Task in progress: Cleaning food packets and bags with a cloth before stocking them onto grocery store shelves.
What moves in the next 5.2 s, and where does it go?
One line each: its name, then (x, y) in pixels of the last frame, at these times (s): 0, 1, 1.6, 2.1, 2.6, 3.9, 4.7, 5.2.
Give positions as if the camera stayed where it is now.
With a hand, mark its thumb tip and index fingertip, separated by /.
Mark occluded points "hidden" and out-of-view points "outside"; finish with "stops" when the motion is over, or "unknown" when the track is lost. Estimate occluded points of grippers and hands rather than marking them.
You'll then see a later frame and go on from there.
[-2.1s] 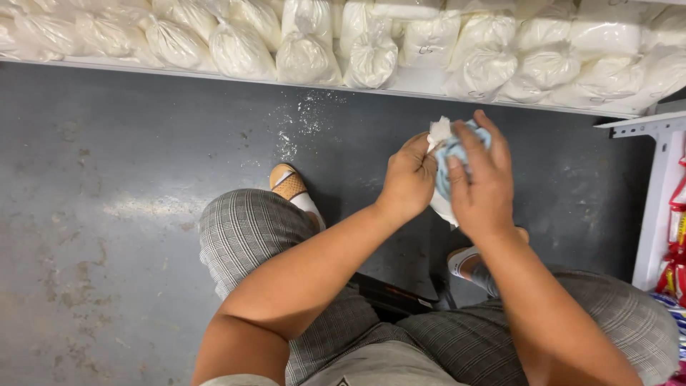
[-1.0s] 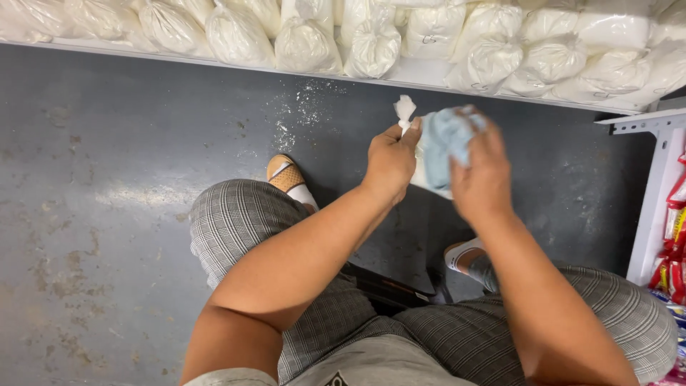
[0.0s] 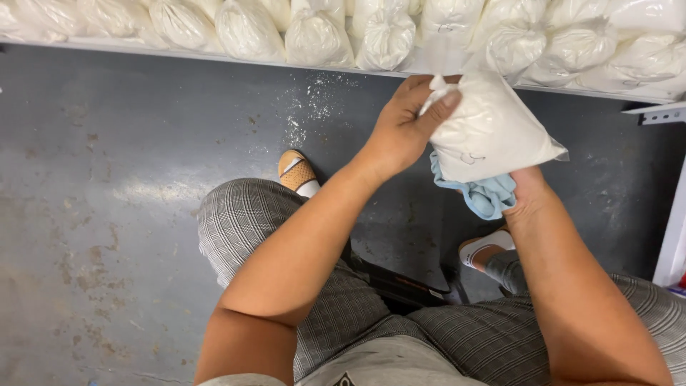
light blue cloth: (482, 193) (446, 160) (463, 160) (465, 159) (497, 144) (495, 137) (464, 164) (480, 79)
knotted bag of white powder: (490, 129) (442, 101) (440, 77) (412, 57) stops
knotted bag of white powder: (512, 50) (512, 50) (512, 50) (512, 50) (508, 76) (420, 107) (449, 130) (458, 58)
left hand: (456, 103)/(459, 83) (443, 72)/(435, 80) (448, 53)/(444, 23) (492, 71)/(488, 58) (510, 61)/(497, 60) (414, 78)/(400, 89) (455, 129)/(442, 115) (413, 116)/(409, 110)
right hand: (490, 142)/(489, 138) (460, 176)/(452, 156) (477, 173)/(472, 158) (479, 174)/(476, 158) (506, 155)/(509, 140) (486, 125)/(500, 106) (463, 133)/(461, 130) (477, 48)/(479, 41)

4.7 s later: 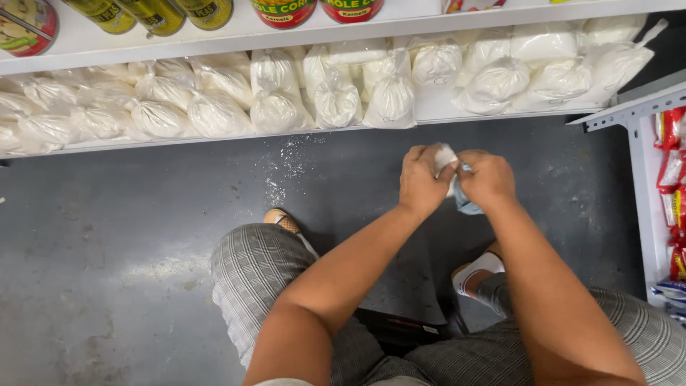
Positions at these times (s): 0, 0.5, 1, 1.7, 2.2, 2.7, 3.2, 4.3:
light blue cloth: (464, 195) (467, 109) (459, 97) (349, 65) (346, 88) (429, 140) (493, 218) (374, 155)
knotted bag of white powder: (445, 163) (443, 90) (435, 89) (494, 98) stops
knotted bag of white powder: (338, 105) (338, 105) (338, 105) (338, 105) (337, 101) (419, 163) (451, 195) (347, 133)
left hand: (451, 165)/(437, 152) (407, 151)/(403, 144) (405, 151)/(403, 146) (350, 141)/(350, 136) (336, 143)/(310, 127) (418, 144)/(421, 120) (464, 186)/(465, 168) (351, 145)/(320, 136)
right hand: (459, 166)/(457, 163) (460, 82)/(461, 75) (454, 72)/(464, 62) (341, 75)/(355, 42) (344, 92)/(340, 86) (416, 139)/(413, 127) (530, 194)/(529, 177) (363, 115)/(372, 115)

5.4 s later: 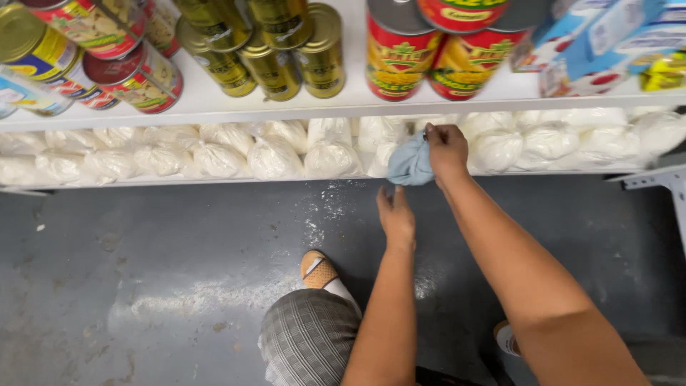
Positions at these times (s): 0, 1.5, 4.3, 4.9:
light blue cloth: (411, 162) (526, 281) hidden hidden
knotted bag of white powder: (384, 160) (395, 204) hidden hidden
left hand: (398, 186)/(384, 188) (428, 254)/(427, 242) (604, 231)/(587, 227) (603, 214)/(585, 203)
right hand: (424, 130)/(428, 130) (510, 291)/(497, 254) outside outside

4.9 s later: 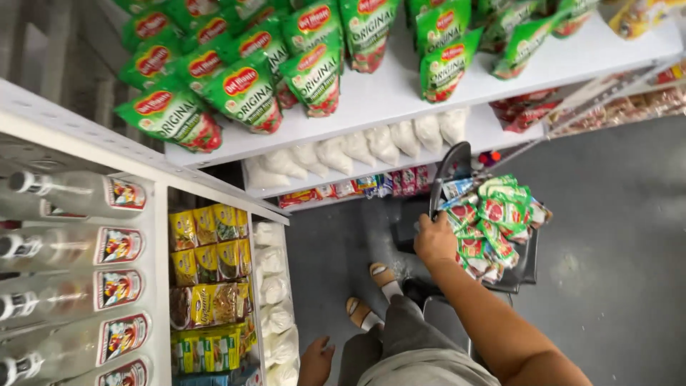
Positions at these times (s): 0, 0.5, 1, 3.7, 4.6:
light blue cloth: hidden hidden (535, 269) hidden (414, 238)
black plastic chair: (456, 209) (470, 197) (444, 224) (528, 166) (528, 166)
green tomato paste pouch: hidden hidden hidden (480, 234) (372, 195)
left hand: (334, 345)/(329, 336) (416, 256)/(407, 239) (443, 213)/(431, 195) (517, 270)/(500, 224) (365, 208)/(363, 193)
right hand: (423, 232)/(425, 223) (430, 226)/(437, 200) (547, 264)/(551, 264) (502, 236)/(493, 230) (408, 196)/(408, 202)

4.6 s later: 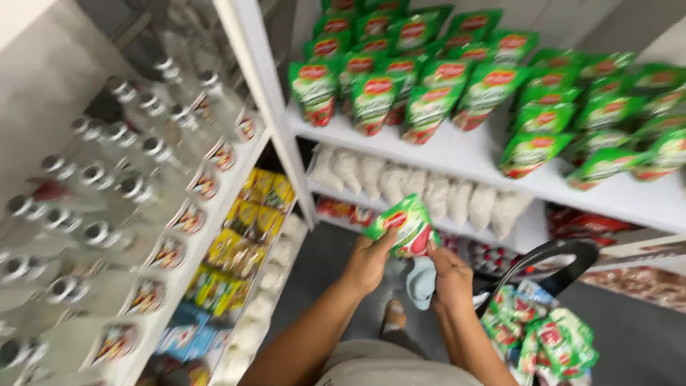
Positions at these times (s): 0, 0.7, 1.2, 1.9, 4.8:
light blue cloth: (421, 281) (562, 194) (572, 236) outside hidden
green tomato paste pouch: (404, 227) (488, 222) (525, 219) outside outside
left hand: (394, 232)/(398, 221) (493, 240)/(504, 241) (535, 236)/(540, 231) outside outside
right hand: (432, 244)/(430, 250) (508, 235)/(510, 206) (548, 242)/(562, 226) outside unknown

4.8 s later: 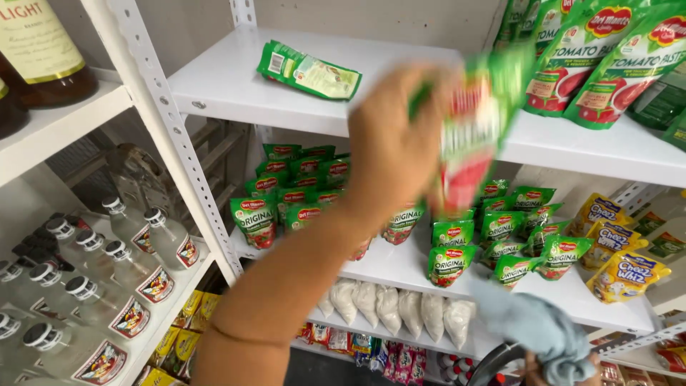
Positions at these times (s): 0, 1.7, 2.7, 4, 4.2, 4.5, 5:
light blue cloth: hidden (512, 372) (613, 218) (600, 203) (599, 200) (590, 197) (592, 197)
green tomato paste pouch: (568, 59) (568, 59) (568, 59) (548, 66) (538, 61) (527, 56) (558, 58)
green tomato paste pouch: (477, 129) (493, 334) outside (681, 70) (675, 69) (660, 65) (655, 73)
left hand: (457, 88)/(451, 88) (495, 348)/(499, 333) (671, 94)/(629, 60) (558, 12)/(546, 16) (530, 12)/(522, 16) (509, 82)/(513, 46) (547, 72)/(554, 25)

